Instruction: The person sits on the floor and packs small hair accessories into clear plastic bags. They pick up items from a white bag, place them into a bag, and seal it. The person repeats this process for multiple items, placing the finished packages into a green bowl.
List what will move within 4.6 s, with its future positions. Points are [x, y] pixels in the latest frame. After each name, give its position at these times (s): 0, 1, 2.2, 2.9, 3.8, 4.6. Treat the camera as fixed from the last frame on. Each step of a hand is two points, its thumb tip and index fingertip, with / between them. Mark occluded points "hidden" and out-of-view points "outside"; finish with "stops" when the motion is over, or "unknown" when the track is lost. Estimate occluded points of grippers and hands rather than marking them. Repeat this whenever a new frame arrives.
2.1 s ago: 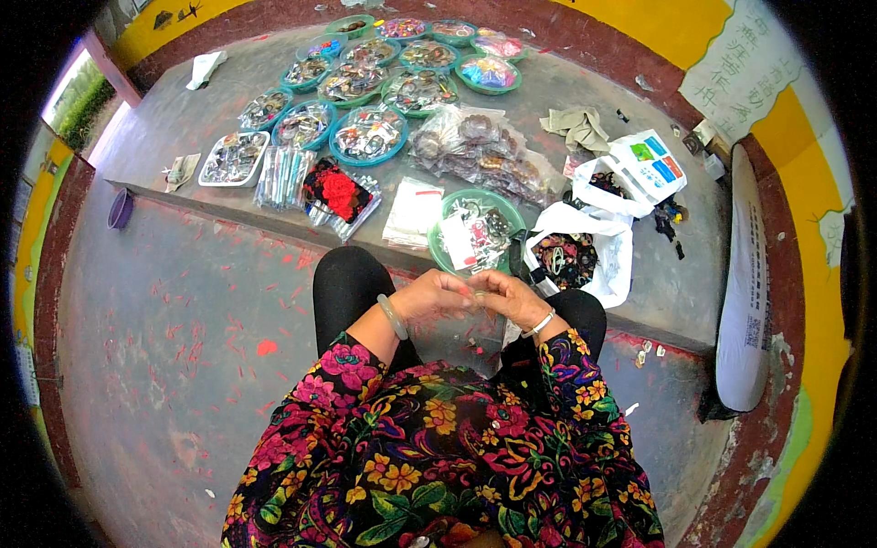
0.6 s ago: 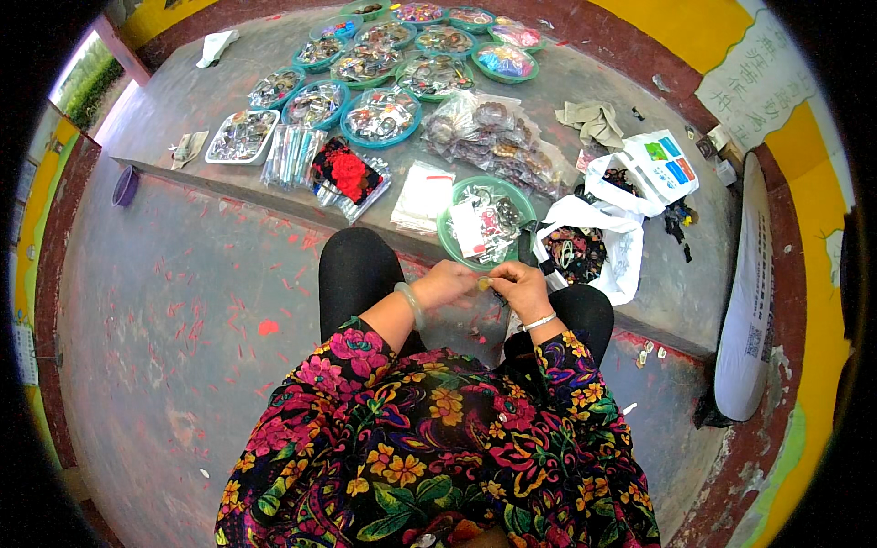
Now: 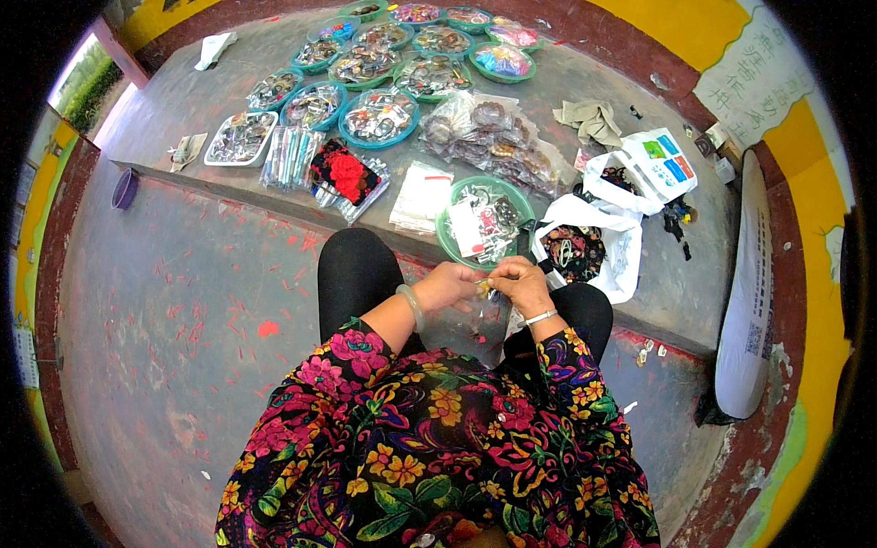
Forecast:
right hand: [490, 283]/[494, 277] [494, 289]/[487, 279] [492, 298]/[481, 291] [511, 280]/[503, 243] [494, 277]/[492, 271] [496, 290]/[483, 267]

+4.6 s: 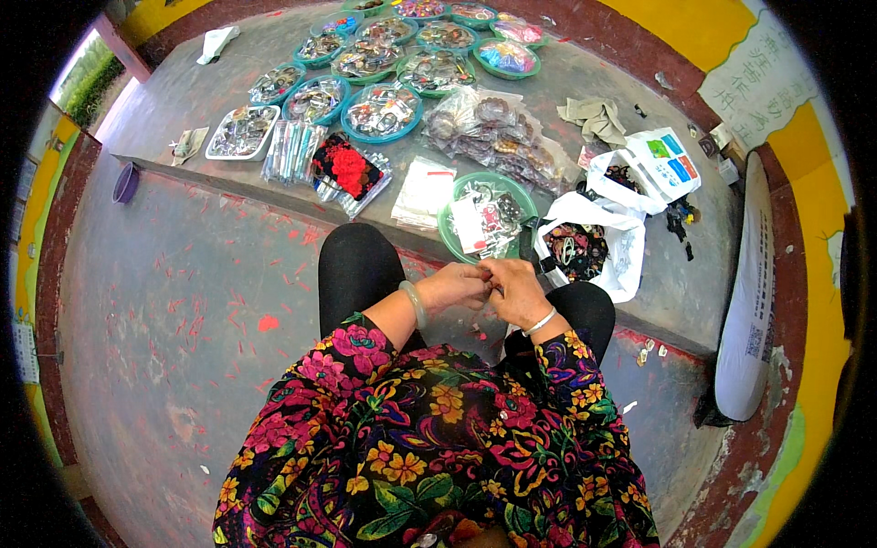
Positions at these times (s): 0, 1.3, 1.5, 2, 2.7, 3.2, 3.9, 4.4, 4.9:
left hand: [486, 289]/[497, 282] [483, 280]/[495, 269] [485, 283]/[498, 269] [487, 288]/[499, 277] [483, 271]/[495, 261] [487, 275]/[498, 263] [481, 265]/[490, 259] [487, 275]/[499, 267] [480, 263]/[493, 260]
right hand: [498, 287]/[485, 264] [499, 272]/[501, 264] [503, 270]/[504, 264] [487, 277]/[493, 280] [499, 272]/[498, 251] [489, 277]/[490, 268] [498, 270]/[504, 255] [495, 279]/[496, 273] [491, 272]/[495, 266]

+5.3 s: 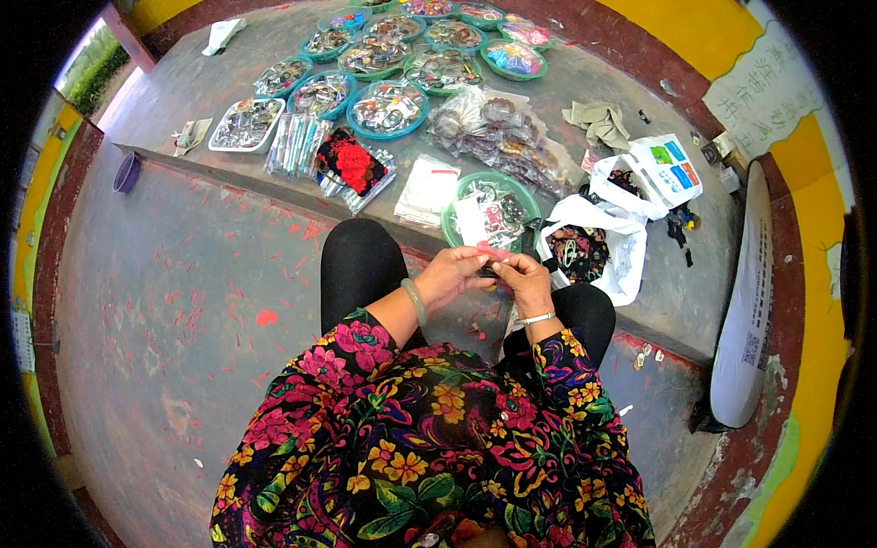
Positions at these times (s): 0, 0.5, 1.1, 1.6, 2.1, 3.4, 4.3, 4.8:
red adhesive backing strip: [493, 252] [493, 250] [492, 250] [493, 251] hidden hidden hidden [497, 270]
left hand: [482, 257]/[494, 255] [480, 256]/[489, 257] [481, 257]/[488, 260] [480, 255]/[489, 258] [485, 267]/[492, 270] [485, 285]/[490, 278] [487, 284]/[490, 277] [487, 276]/[489, 274]

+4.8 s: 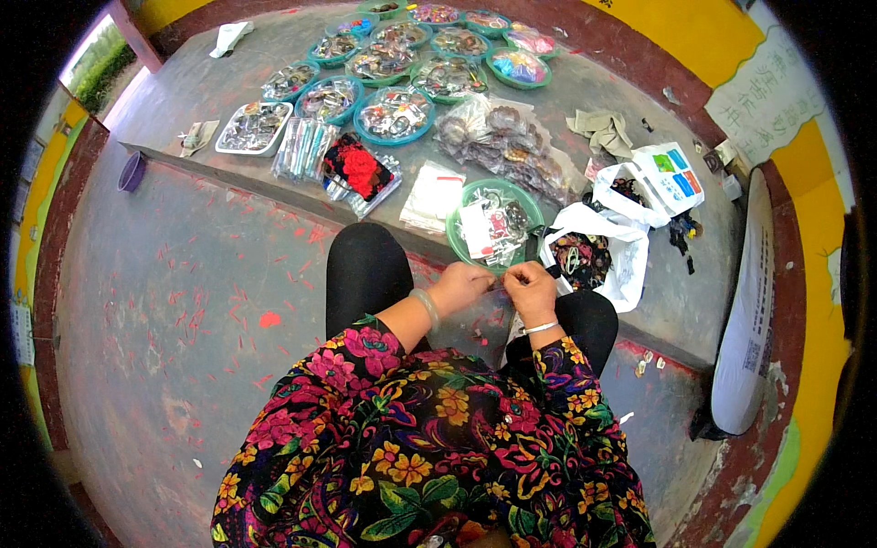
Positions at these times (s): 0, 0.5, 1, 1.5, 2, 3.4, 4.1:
red adhesive backing strip: [502, 275] [535, 271] hidden hidden hidden hidden hidden
left hand: [491, 282]/[493, 280] [484, 265]/[490, 270] [485, 273]/[491, 278] [483, 262]/[492, 266] [482, 261]/[491, 262] [484, 267]/[494, 272] [488, 270]/[493, 272]
right hand: [510, 277]/[510, 277] [553, 268]/[551, 264] [617, 398]/[620, 398] [630, 315]/[627, 313] [502, 274]/[501, 269] [510, 284]/[502, 274] [510, 282]/[502, 271]

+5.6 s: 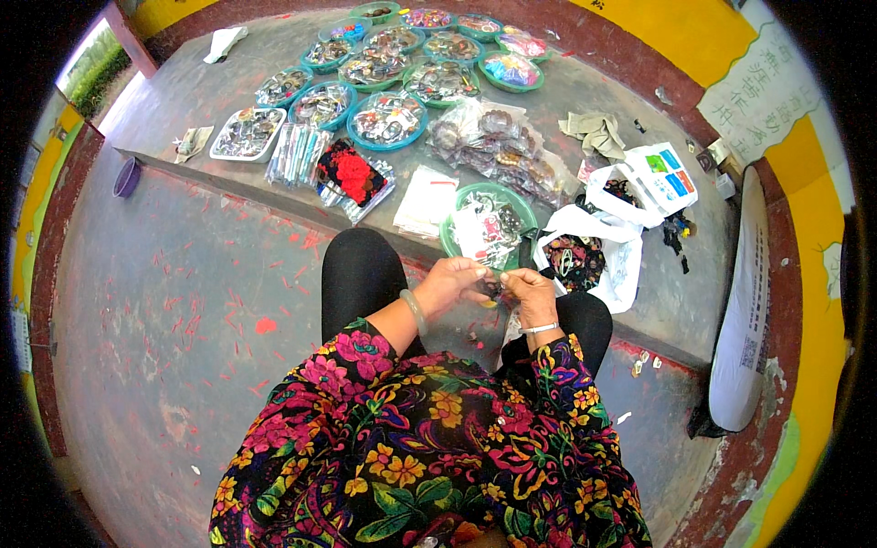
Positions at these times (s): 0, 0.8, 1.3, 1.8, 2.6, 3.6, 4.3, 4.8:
dark hair tie with yellow charm: [491, 293] [491, 297] [481, 281] [490, 274] [490, 284] stops
left hand: [481, 269]/[489, 272] [488, 278]/[490, 284] [472, 262]/[479, 264] [484, 276]/[484, 280] [489, 292]/[490, 292] [491, 292]/[491, 295] [494, 297]/[496, 297] [493, 300]/[495, 298]
right hand: [504, 276]/[502, 277] [501, 277]/[499, 280] [493, 281]/[489, 290] [496, 280]/[494, 283] [495, 285]/[494, 283] [496, 284]/[497, 282] [504, 278]/[501, 274] [494, 288]/[492, 284]

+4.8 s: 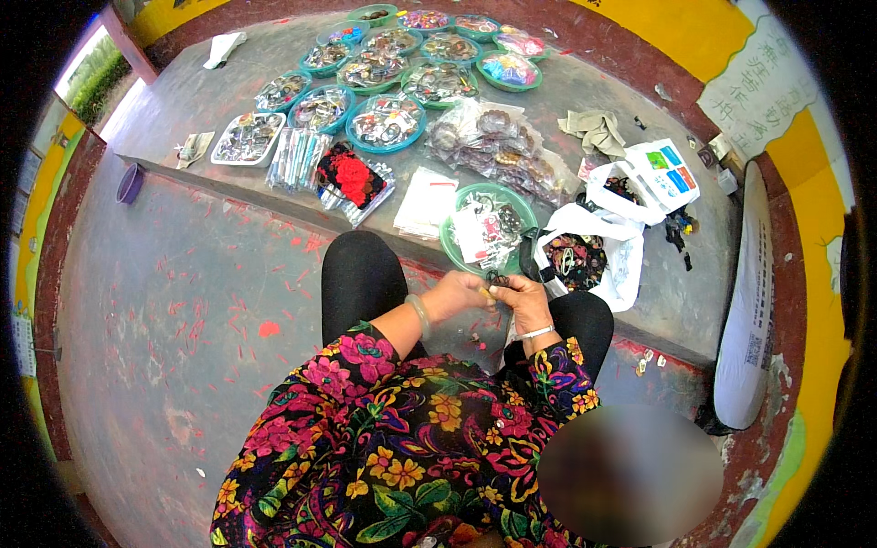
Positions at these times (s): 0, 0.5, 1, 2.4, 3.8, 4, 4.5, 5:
small clear plastic bag: [491, 286] [475, 281] [474, 281] [476, 285] hidden hidden hidden hidden
left hand: [492, 300]/[495, 298] [478, 277]/[480, 280] [479, 278]/[481, 279] [477, 278]/[475, 275] [475, 285]/[477, 288] [476, 296]/[478, 298] [479, 299]/[480, 303] [480, 299]/[480, 308]
right hand: [493, 288]/[492, 284] [586, 301]/[575, 295] unknown

